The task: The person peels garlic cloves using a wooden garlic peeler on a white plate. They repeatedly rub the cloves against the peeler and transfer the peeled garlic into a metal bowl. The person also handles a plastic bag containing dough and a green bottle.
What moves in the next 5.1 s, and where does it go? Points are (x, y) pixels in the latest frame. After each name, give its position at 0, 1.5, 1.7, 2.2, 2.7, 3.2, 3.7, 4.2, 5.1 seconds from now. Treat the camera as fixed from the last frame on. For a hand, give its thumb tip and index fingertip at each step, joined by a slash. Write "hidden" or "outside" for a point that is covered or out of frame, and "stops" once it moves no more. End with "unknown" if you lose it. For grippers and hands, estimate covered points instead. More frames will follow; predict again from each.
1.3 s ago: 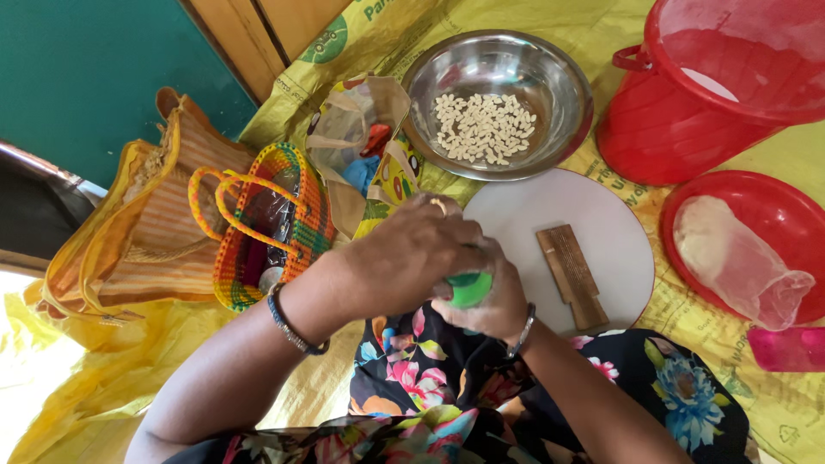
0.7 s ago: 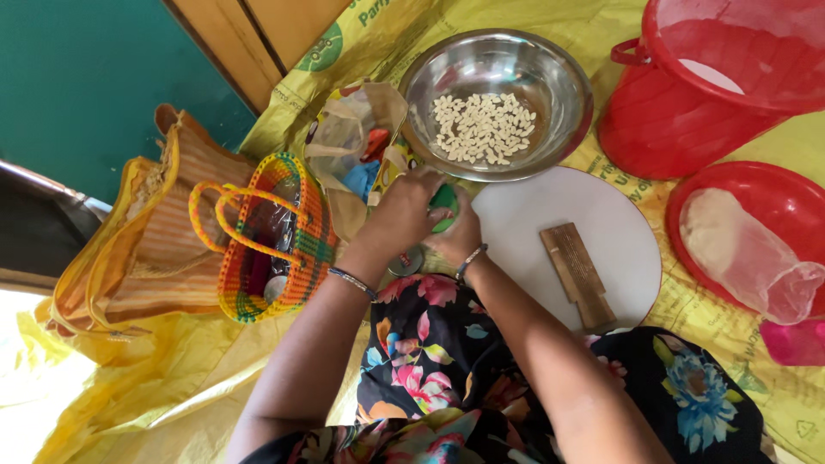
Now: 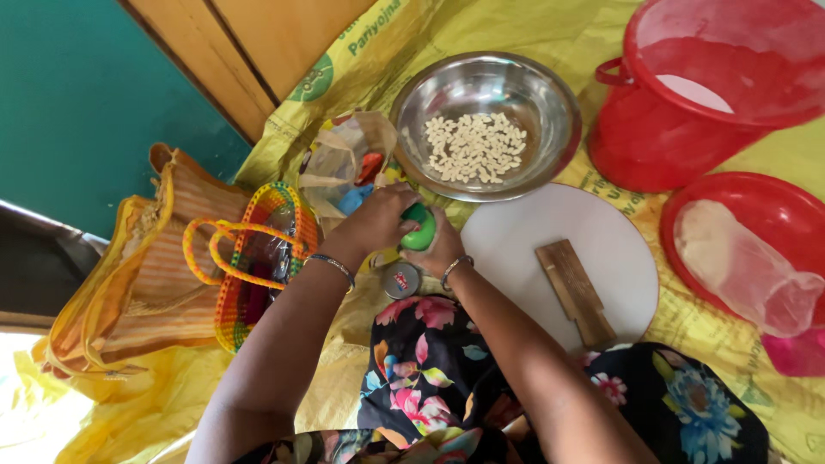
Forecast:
clear plastic bag of dough: (740, 264) (726, 255) (732, 230) (619, 251) (526, 281) (539, 279) (534, 277) (534, 280) (546, 299)
left hand: (415, 231)/(420, 202) (513, 300)/(492, 256) (513, 299)/(492, 255) (502, 268)/(486, 245) (472, 244)/(503, 248) (478, 246)/(498, 253) (480, 246)/(501, 257) (481, 248)/(503, 260) (510, 258)/(500, 261)
right hand: (404, 254)/(427, 207) (709, 274)/(713, 290) (755, 221)/(739, 236) (655, 190)/(645, 211) (524, 268)/(512, 270) (528, 324)/(534, 289) (502, 291)/(498, 286) (502, 298)/(495, 286) (524, 308)/(530, 276)

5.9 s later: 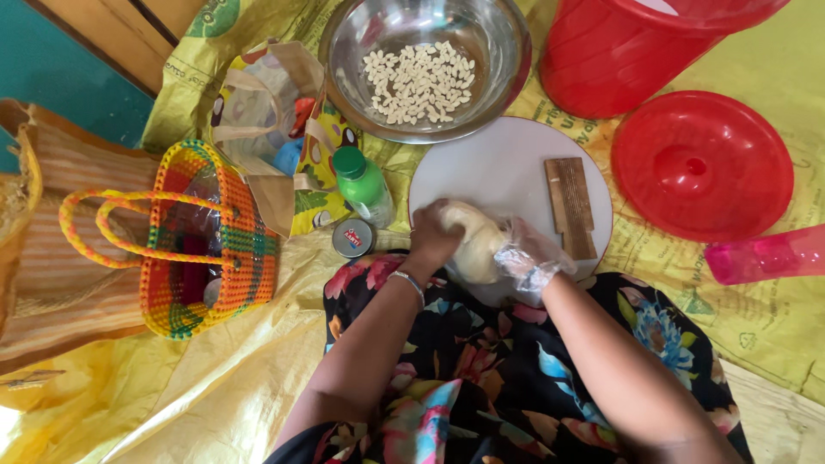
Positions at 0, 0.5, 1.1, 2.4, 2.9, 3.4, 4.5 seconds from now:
clear plastic bag of dough: (490, 247) (499, 255) (502, 257) (494, 254) (489, 252) (491, 251) (481, 227)
left hand: (464, 231)/(448, 199) (465, 282)/(479, 217) (463, 276)/(478, 220) (453, 268)/(469, 220) (445, 254)/(465, 218) (444, 249)/(458, 216) (453, 258)/(434, 201)
right hand: (484, 248)/(491, 222) (484, 258)/(492, 227) (487, 263)/(489, 237) (482, 259)/(486, 229) (472, 259)/(477, 231) (477, 258)/(478, 232) (506, 247)/(525, 223)

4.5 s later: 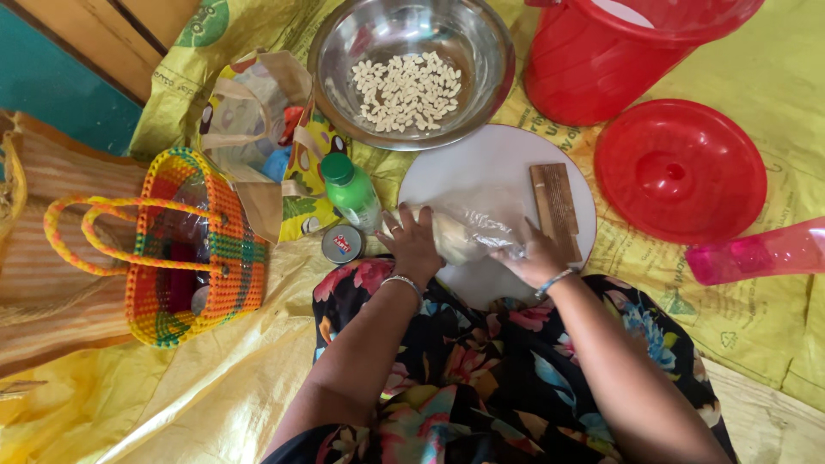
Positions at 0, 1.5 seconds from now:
clear plastic bag of dough: (472, 232) (431, 240)
left hand: (445, 263)/(426, 207) (476, 250)/(479, 229)
right hand: (496, 251)/(515, 228) (478, 249)/(469, 251)

